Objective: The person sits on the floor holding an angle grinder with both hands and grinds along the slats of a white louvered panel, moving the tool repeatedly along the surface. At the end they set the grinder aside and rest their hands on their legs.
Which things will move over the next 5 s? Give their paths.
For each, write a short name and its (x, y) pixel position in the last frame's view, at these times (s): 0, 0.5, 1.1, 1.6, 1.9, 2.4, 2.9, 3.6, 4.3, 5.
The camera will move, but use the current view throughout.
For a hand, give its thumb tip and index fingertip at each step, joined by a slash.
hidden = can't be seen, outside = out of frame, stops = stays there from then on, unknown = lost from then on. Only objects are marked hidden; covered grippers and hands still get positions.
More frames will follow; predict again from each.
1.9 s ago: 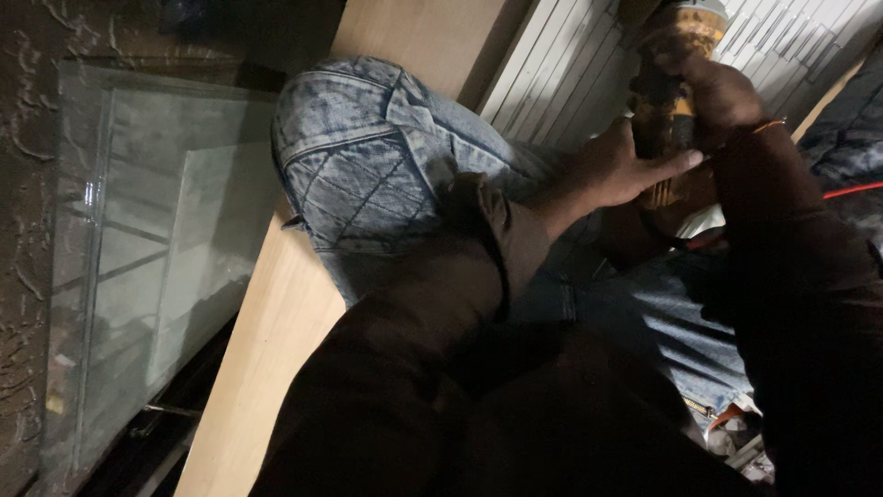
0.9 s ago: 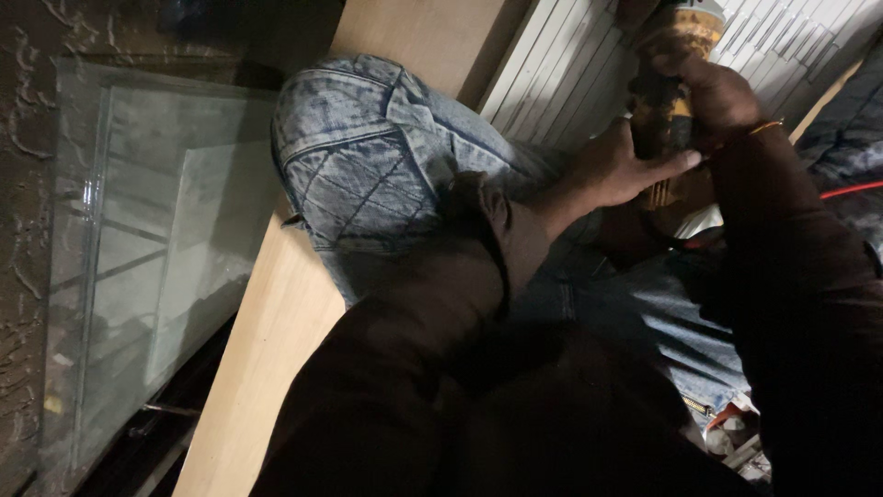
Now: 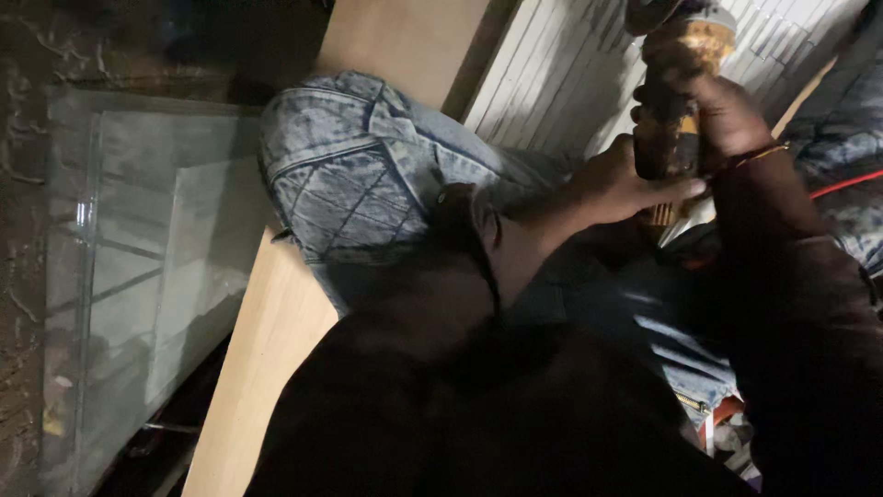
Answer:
yellow angle grinder: (675, 105) (660, 118) (654, 118) (658, 112) (659, 108) (658, 101) (658, 101) (658, 97) (672, 118) (661, 131)
left hand: (696, 194)/(677, 167) (681, 198)/(647, 183) (678, 196)/(661, 187) (682, 193)/(657, 180) (678, 185)/(640, 166) (680, 181)/(661, 169) (683, 179)/(664, 165) (680, 176)/(659, 174) (699, 202)/(678, 179) (684, 210)/(657, 195)
right hand: (678, 83)/(653, 62) (649, 112)/(640, 110) (645, 114)/(634, 111) (645, 109)/(639, 107) (649, 102)/(639, 100) (652, 98)/(642, 98) (649, 94)/(640, 94) (648, 93)/(641, 94) (663, 112)/(654, 110) (648, 127)/(640, 128)

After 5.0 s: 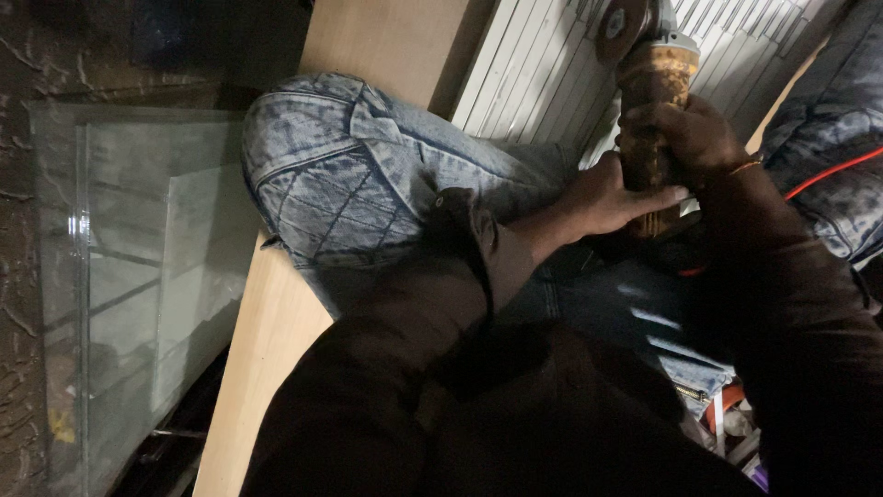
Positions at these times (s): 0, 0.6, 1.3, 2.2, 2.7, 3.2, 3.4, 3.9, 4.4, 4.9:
yellow angle grinder: (654, 119) (653, 111) (655, 105) stops
left hand: (679, 198)/(652, 183) (679, 188)/(639, 166) (678, 185)/(655, 176) (680, 178)/(662, 162) stops
right hand: (641, 114)/(633, 116) (644, 108)/(635, 109) (642, 101)/(635, 104) (648, 98)/(639, 96) stops

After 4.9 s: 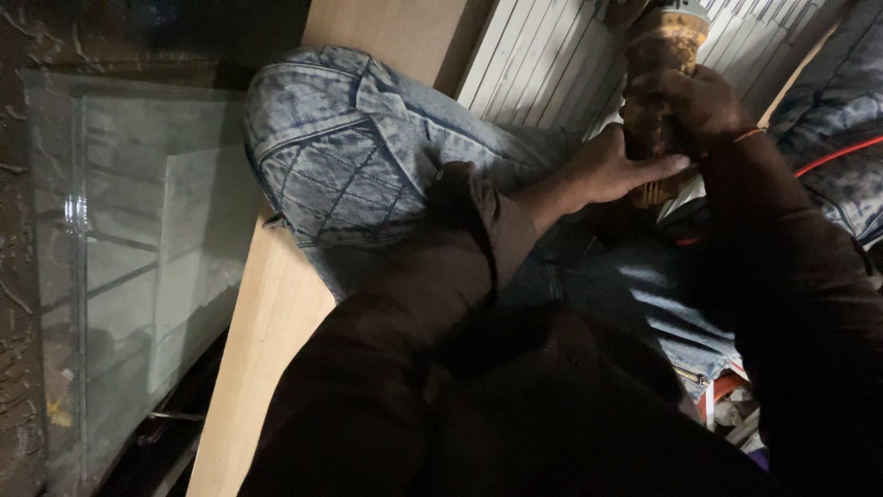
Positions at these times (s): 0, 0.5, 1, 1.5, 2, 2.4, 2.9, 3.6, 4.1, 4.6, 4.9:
yellow angle grinder: (658, 87) (659, 83) (698, 91) (671, 102) (669, 95) (669, 98) (667, 96) (669, 90) (664, 85) stops
left hand: (682, 165)/(663, 155) (681, 164)/(661, 150) (718, 182)/(675, 186) (687, 183)/(655, 163) (688, 178)/(667, 157) (690, 177)/(677, 157) (689, 176)/(662, 152) (688, 171)/(674, 154) (686, 168)/(668, 147) stops
right hand: (652, 80)/(638, 82) (651, 79)/(642, 83) (688, 105)/(669, 92) (657, 118)/(644, 103) (655, 95)/(649, 97) (650, 98)/(647, 106) (645, 113)/(631, 95) (655, 86)/(646, 87) (652, 87)/(654, 91) (659, 82)/(654, 85) (653, 87)/(648, 91)

